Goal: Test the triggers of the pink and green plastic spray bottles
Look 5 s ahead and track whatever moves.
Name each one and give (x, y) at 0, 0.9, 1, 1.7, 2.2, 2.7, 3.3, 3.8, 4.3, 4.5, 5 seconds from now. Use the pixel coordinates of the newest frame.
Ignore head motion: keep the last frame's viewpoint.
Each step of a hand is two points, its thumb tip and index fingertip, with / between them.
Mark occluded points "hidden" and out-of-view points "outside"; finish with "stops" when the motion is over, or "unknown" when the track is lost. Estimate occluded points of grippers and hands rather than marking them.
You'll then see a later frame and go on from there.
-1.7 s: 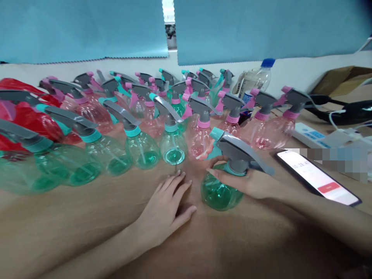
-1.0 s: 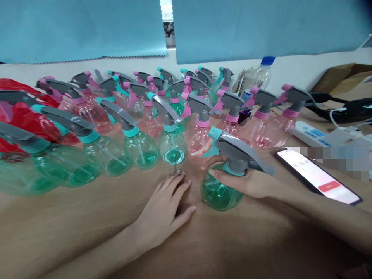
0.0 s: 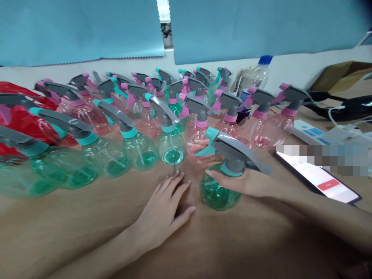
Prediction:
right hand: (206, 172)/(192, 148) (207, 172)/(194, 148) (208, 171)/(195, 149) (215, 173)/(209, 168) (210, 173)/(196, 152) (208, 172)/(196, 147) (208, 170)/(199, 149) (212, 172)/(205, 168) (214, 172)/(209, 165) (215, 173)/(210, 166) (211, 172)/(192, 145)

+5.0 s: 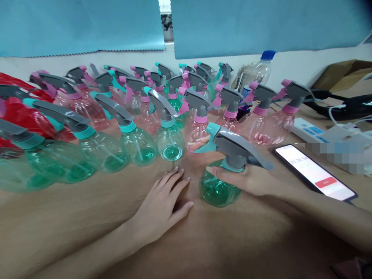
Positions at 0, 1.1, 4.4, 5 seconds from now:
green spray bottle: (226, 170) (165, 204) (1, 183) (1, 183)
green spray bottle: (16, 165) (16, 165) (187, 181) (206, 177)
left hand: (191, 204)/(190, 179) (170, 238)/(160, 188) (190, 220)/(184, 170) (202, 213)/(199, 164)
right hand: (209, 168)/(191, 140) (117, 232)/(126, 176) unknown

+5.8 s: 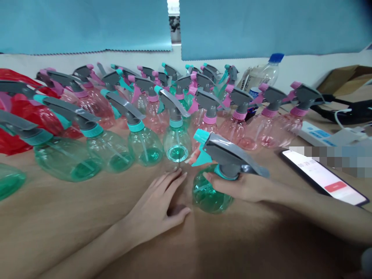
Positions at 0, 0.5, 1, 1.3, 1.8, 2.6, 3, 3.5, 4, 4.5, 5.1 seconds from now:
right hand: (209, 176)/(199, 162) (207, 177)/(192, 159) (205, 174)/(184, 152) (205, 175)/(181, 152) (205, 176)/(182, 152) (205, 175)/(184, 157) (206, 175)/(188, 163) (207, 174)/(194, 177) unknown

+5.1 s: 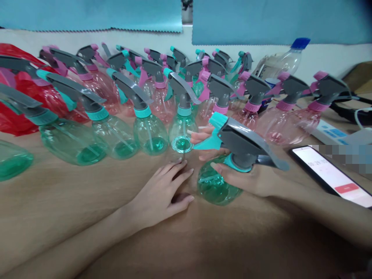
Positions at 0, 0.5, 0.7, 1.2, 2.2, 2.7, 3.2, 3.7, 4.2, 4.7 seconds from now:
right hand: (213, 164)/(194, 152) (213, 163)/(190, 140) (214, 163)/(191, 143) (213, 163)/(195, 151) (217, 167)/(208, 174) (215, 167)/(199, 167) (214, 166)/(197, 148) (211, 163)/(204, 162) (211, 164)/(195, 150) (216, 165)/(204, 172)

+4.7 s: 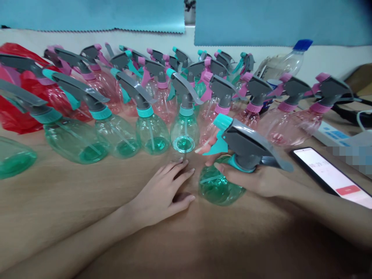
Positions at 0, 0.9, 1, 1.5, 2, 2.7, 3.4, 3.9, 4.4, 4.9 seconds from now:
green spray bottle: (231, 167) (230, 167) (230, 167) (230, 167) (231, 166) (231, 166) (230, 166) (231, 166) (226, 168) (221, 170)
right hand: (218, 165)/(206, 171) (214, 163)/(208, 168) (215, 163)/(211, 168) (214, 163)/(208, 167) (215, 167)/(192, 145) (218, 166)/(200, 164) (217, 166)/(194, 147) (217, 166)/(217, 155) unknown

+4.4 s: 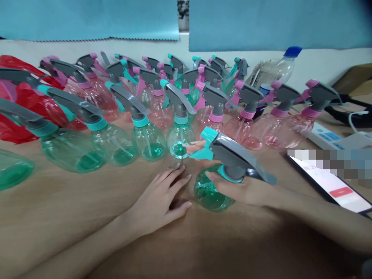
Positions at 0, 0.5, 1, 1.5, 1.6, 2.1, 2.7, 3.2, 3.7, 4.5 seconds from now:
green spray bottle: (219, 178) (214, 180) (99, 231) outside (0, 197) (23, 167) (21, 162) (17, 157) stops
green spray bottle: (63, 142) (63, 142) (63, 142) (63, 142) (63, 142) (68, 153) (59, 166) (101, 198) (198, 191) (222, 171)

